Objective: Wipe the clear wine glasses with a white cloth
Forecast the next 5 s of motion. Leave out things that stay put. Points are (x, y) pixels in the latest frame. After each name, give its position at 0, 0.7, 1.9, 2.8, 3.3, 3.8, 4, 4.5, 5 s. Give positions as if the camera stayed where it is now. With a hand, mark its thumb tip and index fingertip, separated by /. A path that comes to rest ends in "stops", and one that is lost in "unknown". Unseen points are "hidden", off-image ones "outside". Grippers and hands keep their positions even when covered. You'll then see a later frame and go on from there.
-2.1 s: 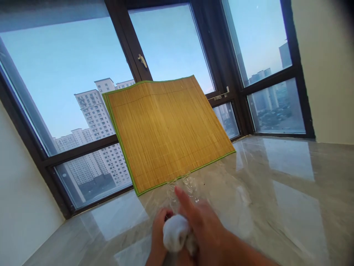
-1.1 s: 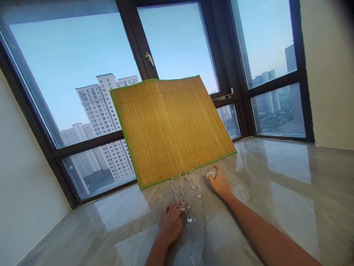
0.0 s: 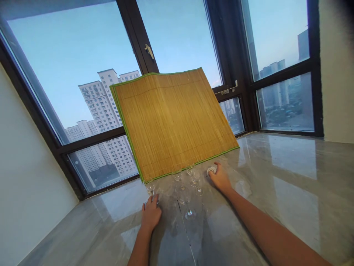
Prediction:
white cloth: (212, 170) (211, 170) (211, 170) (209, 180) (206, 183) (204, 188) (201, 190) (189, 207) (186, 201)
clear wine glass: (185, 201) (185, 201) (155, 199) stops
clear wine glass: (196, 183) (196, 183) (196, 183) (196, 183) (196, 183) (194, 185) (191, 187) (177, 203) (152, 201)
left hand: (155, 209)/(158, 197) (191, 214)/(190, 208) (157, 201)/(157, 206) (155, 205)/(151, 199) (148, 202)/(142, 201) (168, 206)/(169, 198) (170, 206)/(173, 198) (177, 198)/(167, 187) (158, 193)/(145, 188)
right hand: (212, 170)/(215, 163) (211, 171)/(214, 164) (211, 171)/(214, 164) (207, 176)/(208, 180) (203, 180)/(204, 184) (199, 187)/(201, 188) (197, 190)/(199, 191) (186, 205)/(185, 207) (186, 203)/(183, 204)

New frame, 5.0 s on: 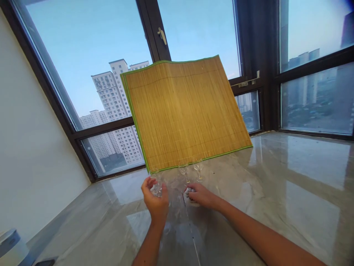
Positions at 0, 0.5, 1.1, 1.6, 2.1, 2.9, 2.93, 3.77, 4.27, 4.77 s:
white cloth: (190, 194) (193, 189) (194, 189) (196, 189) (195, 191) (189, 190) (189, 190) (197, 183) (195, 186) (187, 198)
clear wine glass: (157, 191) (153, 193) (155, 197) (156, 197) (157, 198) stops
clear wine glass: (184, 172) (184, 172) (184, 172) (184, 172) (184, 172) (179, 177) (179, 176) (168, 176) stops
clear wine glass: (198, 169) (198, 169) (198, 169) (198, 169) (198, 169) (198, 169) (198, 169) (196, 170) (192, 173) (179, 179)
left hand: (163, 183)/(150, 177) (151, 183)/(143, 178) (158, 186)/(153, 179) (156, 185)/(152, 178) (158, 185)/(153, 178) (133, 186)/(144, 182) (133, 186)/(145, 182) (140, 186)/(150, 182) (143, 185)/(152, 181) unknown
right hand: (190, 196)/(187, 197) (193, 191)/(191, 192) (194, 190)/(191, 191) (196, 188)/(194, 189) (196, 191)/(190, 185) (190, 190)/(185, 187) (190, 190)/(185, 187) (199, 184)/(199, 184) (196, 185)/(194, 186) (187, 198)/(180, 195)

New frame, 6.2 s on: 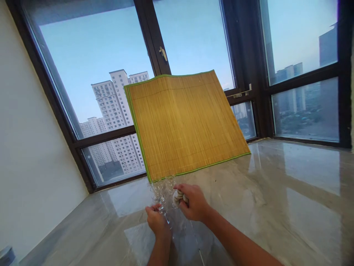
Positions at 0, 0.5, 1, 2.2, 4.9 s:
white cloth: (179, 197) (179, 220) (181, 194) stops
right hand: (183, 203)/(173, 190) (178, 226)/(178, 186) (182, 199)/(180, 170) (178, 194)/(181, 174) (179, 193)/(183, 175)

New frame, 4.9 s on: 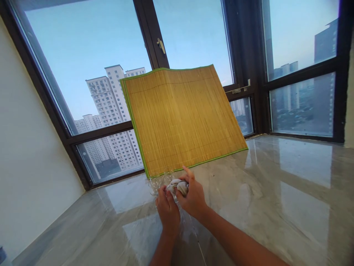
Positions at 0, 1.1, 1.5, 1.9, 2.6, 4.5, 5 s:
white cloth: (179, 187) (175, 187) (176, 185) (173, 188) (175, 191) (186, 189) (177, 187)
clear wine glass: hidden (170, 193) (170, 192) (168, 192) (170, 193) (181, 195) (180, 193)
right hand: (178, 188)/(182, 170) (180, 188)/(175, 175) (180, 186)/(181, 172) (181, 192)/(175, 175) (181, 193)/(173, 175) (192, 173)/(191, 172) (176, 187)/(176, 174)

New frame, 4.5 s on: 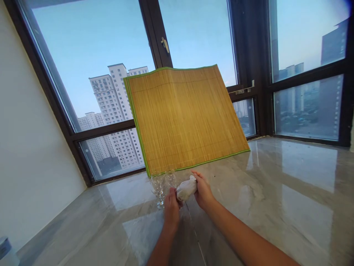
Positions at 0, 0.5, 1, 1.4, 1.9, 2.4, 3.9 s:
white cloth: (187, 188) (178, 186) (183, 185) (193, 176) (178, 187) (177, 189) (201, 179)
clear wine glass: (181, 194) (180, 193) (179, 191) (172, 195) (173, 191) (173, 191) (203, 173)
right hand: (193, 173)/(192, 171) (177, 186)/(177, 173) (182, 179)/(183, 175) (193, 171)/(196, 167) (177, 193)/(177, 176) (173, 195)/(174, 176) (200, 177)/(207, 170)

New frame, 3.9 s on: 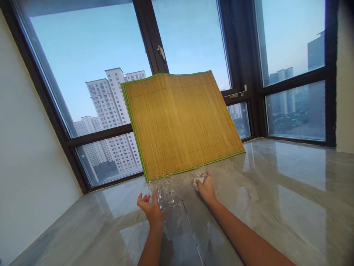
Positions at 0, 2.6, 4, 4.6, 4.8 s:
white cloth: (199, 182) (175, 201) (184, 180) (178, 186) (176, 187)
clear wine glass: (159, 198) (152, 197) (175, 194) stops
left hand: (154, 190)/(142, 194) (156, 192)/(146, 190) (179, 198)/(174, 185) (176, 195)/(171, 185) (175, 194)/(170, 186)
right hand: (198, 180)/(205, 173) (175, 209)/(176, 177) (186, 183)/(191, 168) (180, 188)/(179, 175) (178, 189)/(178, 175)

